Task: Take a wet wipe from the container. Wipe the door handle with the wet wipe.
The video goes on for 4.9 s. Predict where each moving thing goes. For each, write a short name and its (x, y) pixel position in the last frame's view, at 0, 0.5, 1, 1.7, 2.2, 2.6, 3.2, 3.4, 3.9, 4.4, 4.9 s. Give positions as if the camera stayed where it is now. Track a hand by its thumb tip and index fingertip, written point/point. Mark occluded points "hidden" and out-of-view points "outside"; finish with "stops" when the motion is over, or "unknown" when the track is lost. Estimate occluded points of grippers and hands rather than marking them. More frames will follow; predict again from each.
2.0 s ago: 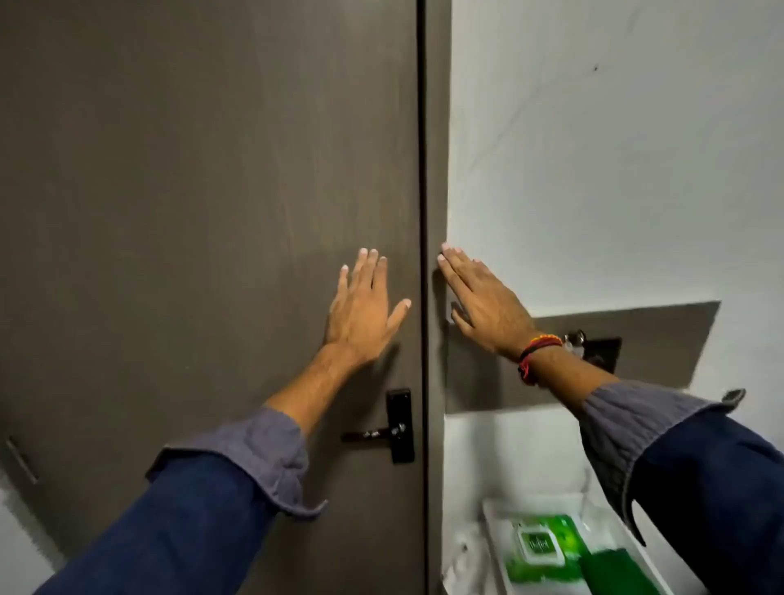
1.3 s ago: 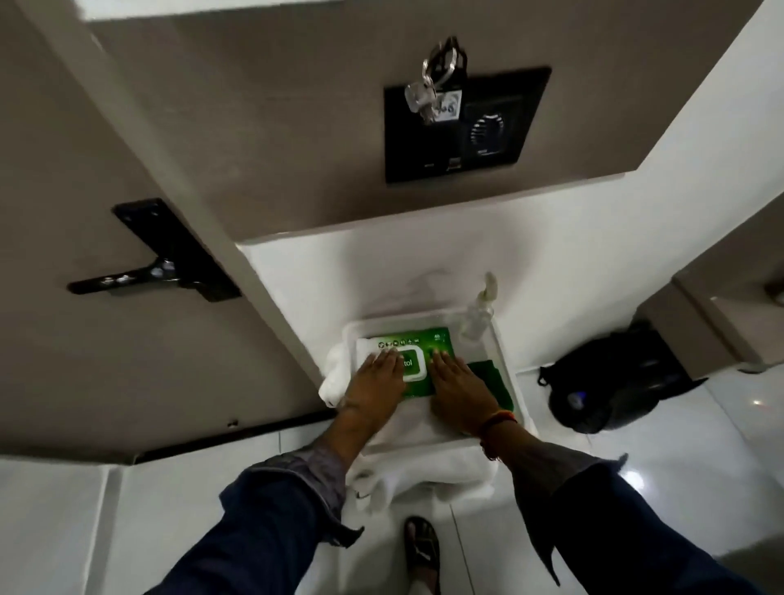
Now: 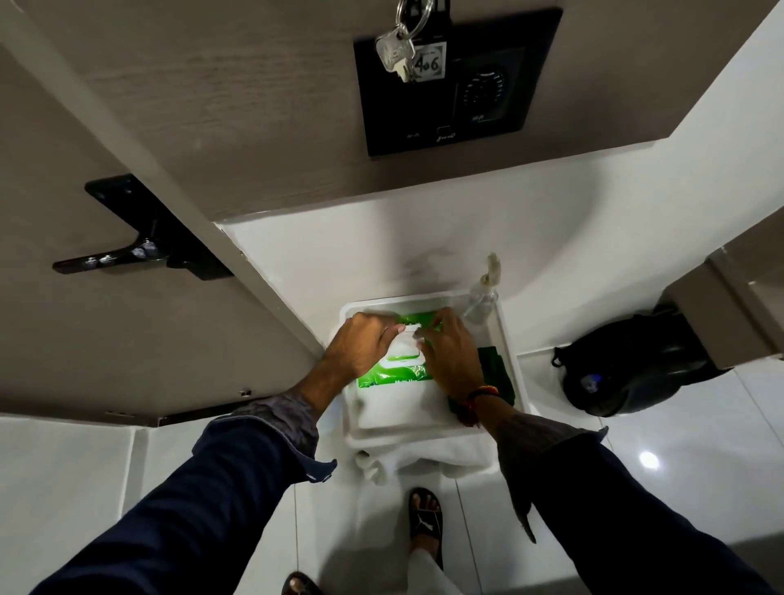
white wet wipe: hidden hidden (412, 392) (199, 313) (36, 309) (52, 303) (98, 343) (93, 296) (92, 282) (77, 283) (103, 279)
green wet wipe pack with white flip lid: (399, 351) (399, 359) (403, 348) (371, 366) stops
left hand: (400, 320)/(394, 327) (399, 324)/(396, 333) (381, 364)/(394, 353) (174, 315)/(164, 301) outside/(22, 300) (22, 288)/(33, 295) (34, 315)/(45, 311) (26, 279)/(39, 277) (43, 271)/(46, 264) (126, 298)/(98, 265) (172, 290)/(101, 258)
right hand: (425, 348)/(421, 344) (420, 358)/(416, 356) (424, 369)/(415, 364) (240, 333)/(213, 329) (91, 312)/(67, 307) (99, 308)/(63, 311) (151, 302)/(140, 305) (153, 275)/(142, 273) (128, 248)/(121, 251) (107, 239)/(101, 245) (139, 123)/outside

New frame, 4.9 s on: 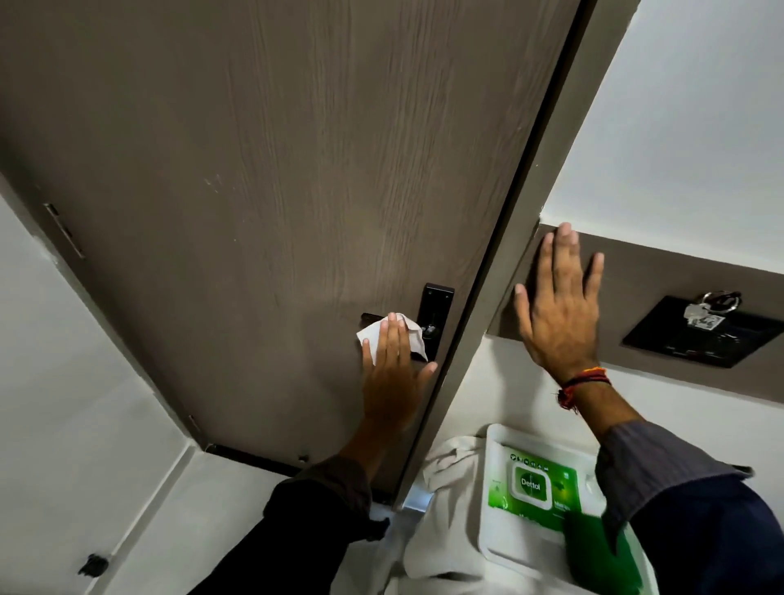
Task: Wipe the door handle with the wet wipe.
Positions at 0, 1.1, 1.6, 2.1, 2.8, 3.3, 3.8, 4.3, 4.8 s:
white wet wipe: (392, 336) (410, 322) (424, 332) (415, 327) (424, 328) (404, 328) (403, 328) (414, 329) (490, 427)
left hand: (432, 362)/(396, 323) (455, 324)/(402, 315) (451, 369)/(436, 323) (408, 358)/(426, 329) (409, 362)/(437, 328) (402, 357)/(405, 317) (408, 358)/(400, 321) (401, 344)/(407, 321) (464, 408)/(488, 397)
right hand: (523, 283)/(556, 236) (520, 280)/(551, 239) (519, 281)/(550, 241) (519, 283)/(550, 241) (520, 278)/(555, 238) (519, 279)/(555, 238) (519, 280)/(550, 241) (514, 283)/(545, 240) (539, 377)/(471, 395)

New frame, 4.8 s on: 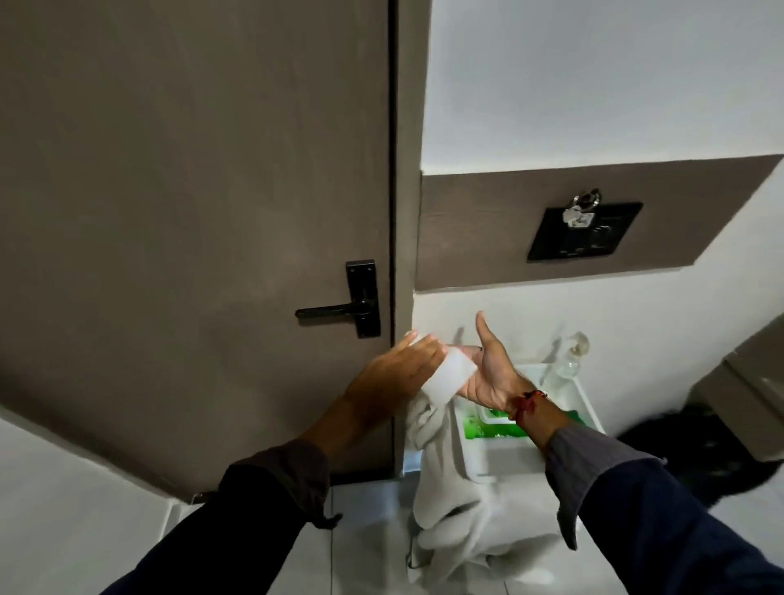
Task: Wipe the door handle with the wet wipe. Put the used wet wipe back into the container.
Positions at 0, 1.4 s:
white wet wipe: (446, 373) (510, 442)
left hand: (419, 364)/(436, 348) (497, 420)/(482, 430)
right hand: (475, 315)/(423, 351) (523, 425)/(527, 428)

